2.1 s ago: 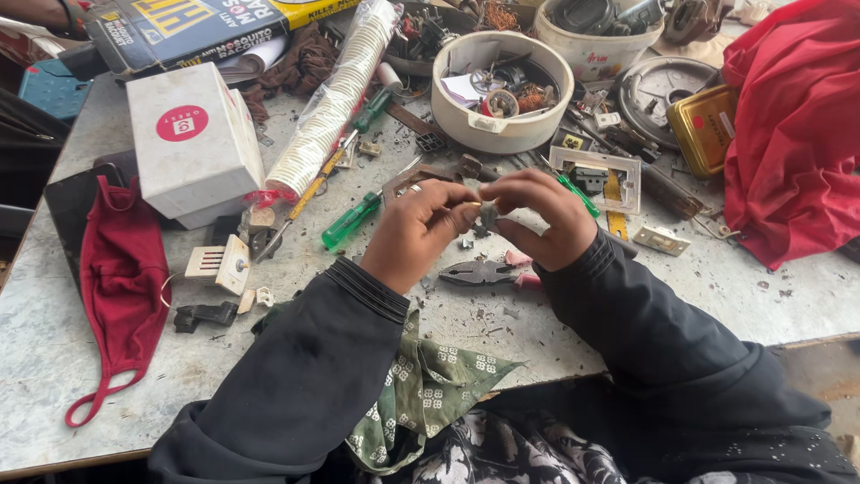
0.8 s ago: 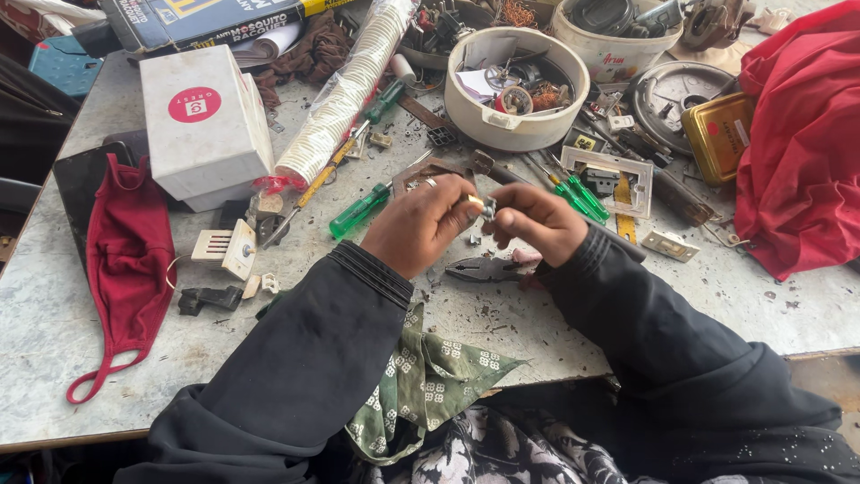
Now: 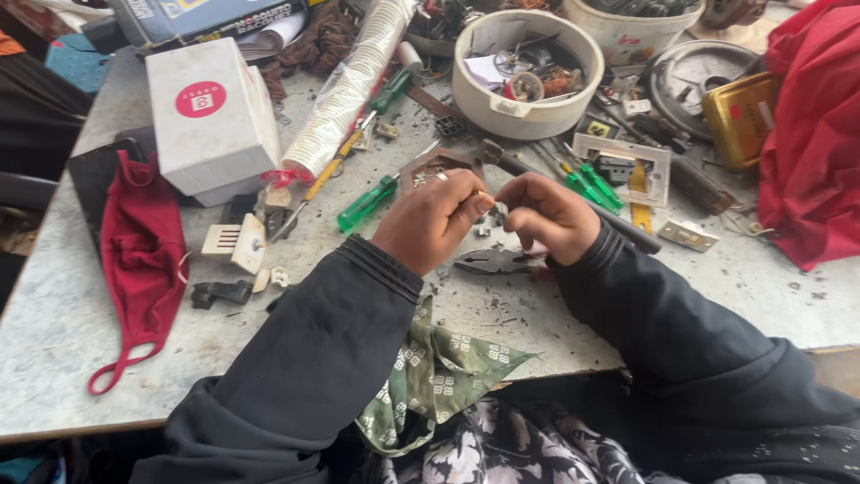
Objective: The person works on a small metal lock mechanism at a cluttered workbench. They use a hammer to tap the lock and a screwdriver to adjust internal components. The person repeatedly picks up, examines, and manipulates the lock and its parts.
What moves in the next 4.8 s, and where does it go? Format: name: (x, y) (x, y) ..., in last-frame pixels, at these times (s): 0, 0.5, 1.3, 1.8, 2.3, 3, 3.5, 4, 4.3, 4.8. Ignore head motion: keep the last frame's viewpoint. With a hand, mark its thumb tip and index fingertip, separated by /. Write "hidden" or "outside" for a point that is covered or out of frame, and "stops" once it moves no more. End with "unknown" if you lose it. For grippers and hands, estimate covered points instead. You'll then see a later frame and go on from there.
small brass and silver metal lock part: (493, 206) (504, 232) (496, 192) (461, 170) (451, 165) (447, 172) (439, 171) stops
claw hammer with dark handle: (554, 191) (554, 191) (554, 191) (550, 164) (541, 161) (524, 178) (529, 161) (529, 137) (532, 140) (557, 163)
left hand: (487, 201)/(475, 201) (496, 241)/(493, 221) (488, 202)/(477, 195) (456, 181)/(447, 171) (444, 173)/(439, 158) (443, 184)/(433, 177) (440, 185)/(435, 178) (441, 186)/(433, 182) (434, 184)/(430, 179) (443, 190)/(429, 165)
right hand: (508, 221)/(500, 205) (509, 249)/(509, 229) (518, 204)/(510, 188) (556, 185)/(547, 141) (545, 191)/(549, 129) (535, 207)/(513, 160) (542, 185)/(517, 152) (546, 164)/(530, 112) (534, 158)/(508, 117) (562, 181)/(551, 139)

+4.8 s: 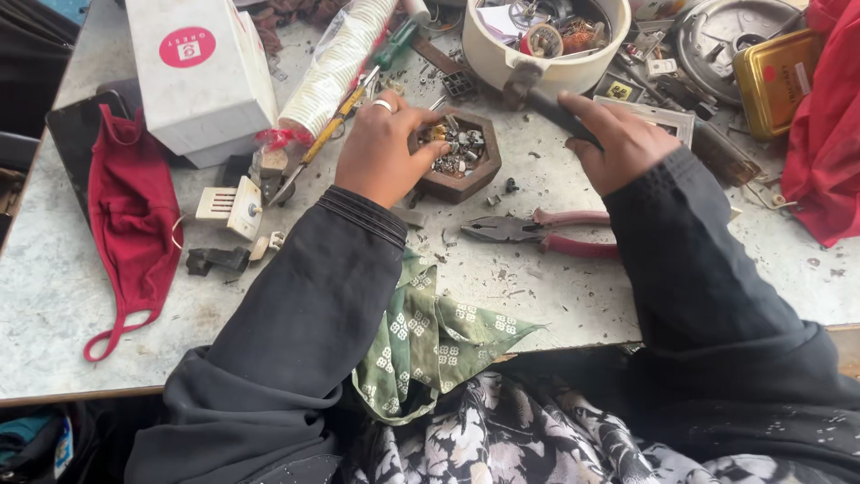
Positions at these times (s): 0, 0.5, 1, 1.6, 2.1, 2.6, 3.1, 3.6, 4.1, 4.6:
small brass and silver metal lock part: (442, 133) (489, 135) (496, 153) (493, 130) (512, 148) (532, 163) (508, 130) (495, 141) (495, 146) (494, 151)
claw hammer with dark handle: (571, 121) (597, 136) (597, 136) (597, 136) (597, 136) (597, 136) (595, 134) (581, 126) (618, 117) (613, 142)
left hand: (444, 148)/(430, 119) (473, 140)/(479, 123) (500, 167)/(507, 141) (490, 139)/(487, 125) (513, 153)/(508, 142) (526, 170)/(530, 151) (505, 135)/(505, 114) (487, 142)/(494, 129) (495, 161)/(500, 126) (494, 169)/(500, 110)
right hand: (573, 143)/(565, 95) (523, 168)/(532, 111) (518, 169)/(516, 150) (525, 158)/(511, 122) (521, 169)/(524, 156) (558, 154)/(532, 174) (578, 138)/(589, 123) (578, 147)/(576, 110) (621, 160)/(627, 92) (608, 195)/(601, 144)

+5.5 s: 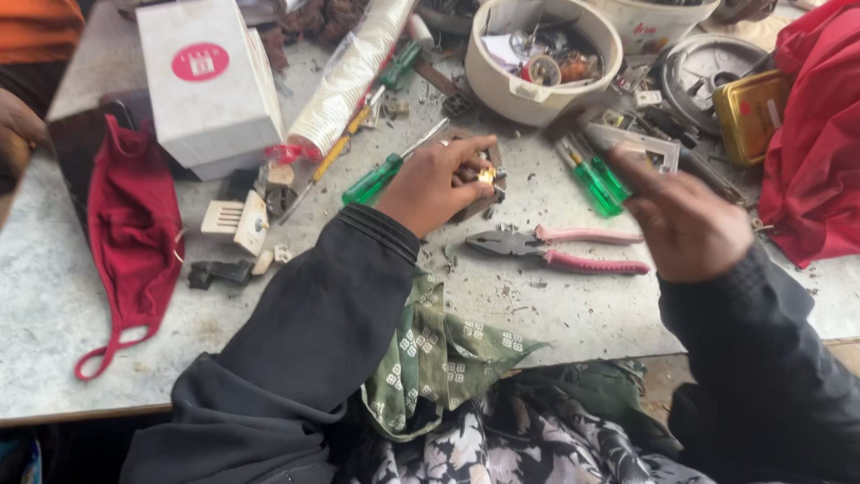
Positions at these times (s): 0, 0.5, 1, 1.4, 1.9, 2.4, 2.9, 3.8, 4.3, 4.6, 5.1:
small brass and silver metal lock part: (489, 176) (489, 173) (494, 171) (499, 167) (507, 187) (511, 187) (515, 188) (474, 138) (516, 181) (535, 188) (516, 179)
claw hammer with dark handle: (618, 164) (575, 158) (585, 178) stops
left hand: (488, 190)/(495, 135) (480, 179)/(495, 141) (485, 174)/(498, 158) (489, 173)/(497, 159) (500, 187)/(505, 173) (503, 187)/(510, 176) (508, 193)/(512, 181) (465, 152)/(472, 134) (504, 188)/(506, 172) (527, 194)/(533, 182) (504, 188)/(508, 172)
right hand: (630, 200)/(618, 150) (569, 199)/(561, 146) (506, 170)/(501, 170) (510, 187)/(511, 167) (510, 202)/(517, 187) (519, 196)/(514, 188) (510, 204)/(519, 187) (547, 214)/(546, 204) (511, 230)/(525, 194) (529, 217)/(547, 210) (539, 193)/(517, 213)

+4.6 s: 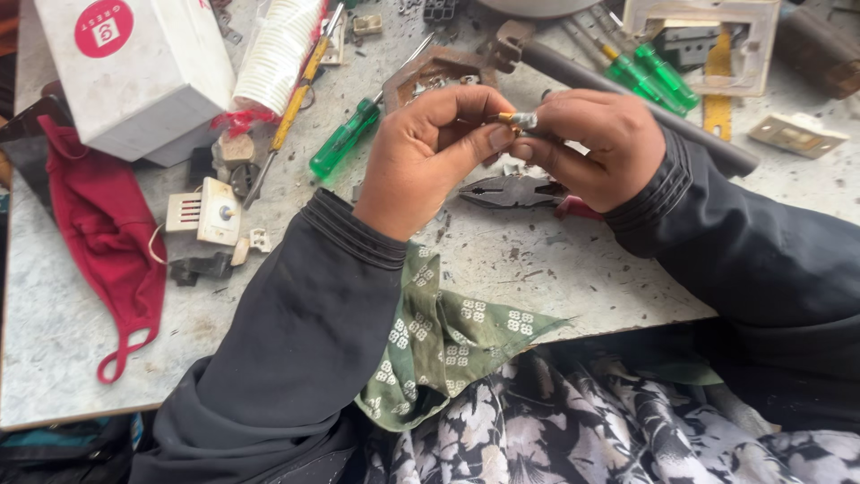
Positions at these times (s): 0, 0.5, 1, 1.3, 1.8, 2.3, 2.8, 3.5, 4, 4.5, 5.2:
small brass and silver metal lock part: (519, 121) (486, 117) (513, 113) (510, 113) (506, 114) (520, 132) (496, 157) (505, 127) (502, 123) (485, 109) (506, 140)
left hand: (504, 136)/(512, 116) (471, 134)/(475, 109) (492, 133)/(499, 111) (494, 133)/(499, 113) (487, 131)/(498, 109) (490, 141)/(506, 118) (473, 145)/(500, 137) (503, 139)/(505, 110) (485, 135)/(496, 114) (476, 121)/(481, 95) (495, 147)/(507, 125)
right hand: (518, 159)/(541, 145) (520, 132)/(498, 160) (533, 141)/(523, 124) (518, 145)/(530, 128) (520, 153)/(518, 122) (516, 145)/(516, 129) (521, 159)/(499, 139) (527, 144)/(523, 119) (520, 148)/(520, 110) (521, 141)/(521, 100) (517, 158)/(508, 141)

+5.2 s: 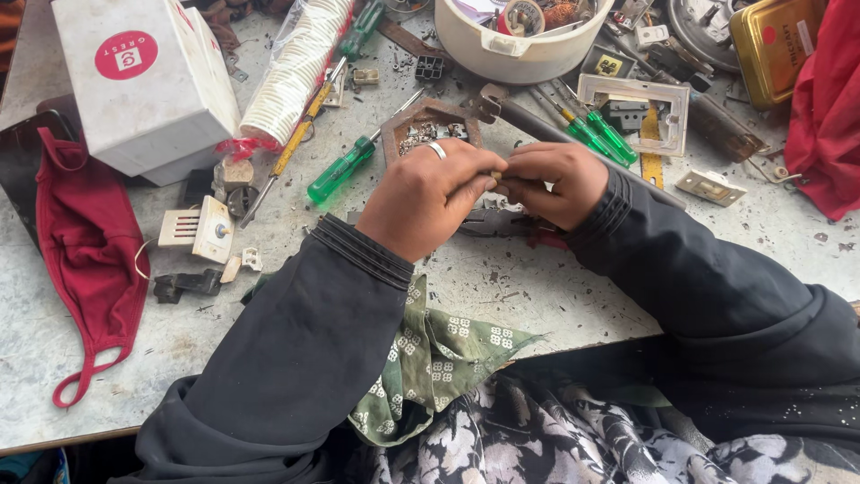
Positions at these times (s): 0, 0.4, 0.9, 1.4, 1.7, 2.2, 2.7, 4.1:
small brass and silver metal lock part: (497, 176) (487, 165) (507, 159) (506, 170) (500, 173) (479, 144) (475, 160) (462, 158)
claw hammer with dark handle: (570, 144) (570, 144) (570, 144) (570, 144) (570, 144) (570, 144) (567, 107) (585, 140)
left hand: (490, 179)/(500, 162) (477, 153)/(488, 151) (491, 165)/(504, 155) (500, 183)/(503, 159) (492, 166)/(492, 154) (469, 151)/(473, 135) (455, 167)/(465, 150) (451, 160)/(460, 115)
right hand: (505, 194)/(497, 179) (515, 171)/(497, 155) (526, 164)/(517, 145) (519, 187)/(511, 172) (522, 190)/(504, 158) (529, 154)/(531, 112) (564, 126)/(555, 67) (569, 161)/(547, 103)

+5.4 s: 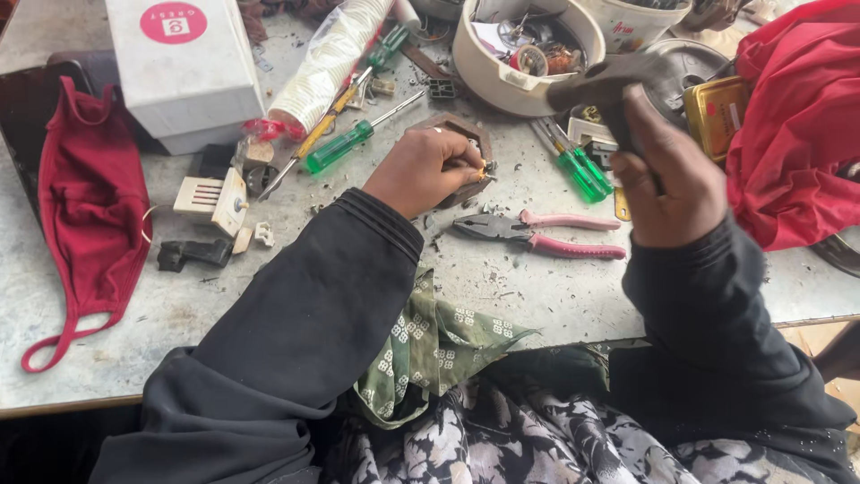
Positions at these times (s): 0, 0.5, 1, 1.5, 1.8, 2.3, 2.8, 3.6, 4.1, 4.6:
small brass and silver metal lock part: (485, 171) (482, 171) (482, 161) (478, 144) (471, 156) (480, 165) (486, 160) (494, 161) stops
claw hammer with dark handle: (629, 134) (646, 119) (575, 166) (564, 172) (575, 186) stops
left hand: (475, 176)/(479, 159) (472, 177)/(473, 163) (468, 179)/(472, 168) (466, 146)/(464, 138) (469, 136)/(471, 130) (486, 172)/(478, 150) (478, 156)/(485, 149) (490, 161)/(496, 154) (495, 170)/(504, 164) (499, 166)/(501, 157)
right hand: (621, 162)/(636, 113) (622, 134)/(614, 108) (588, 169)/(577, 140) (531, 171)/(525, 134) (477, 177)/(482, 157) (489, 172)/(492, 159) (508, 162)/(491, 157) (518, 175)/(513, 164) (509, 171)/(494, 170) (509, 177)/(508, 167)

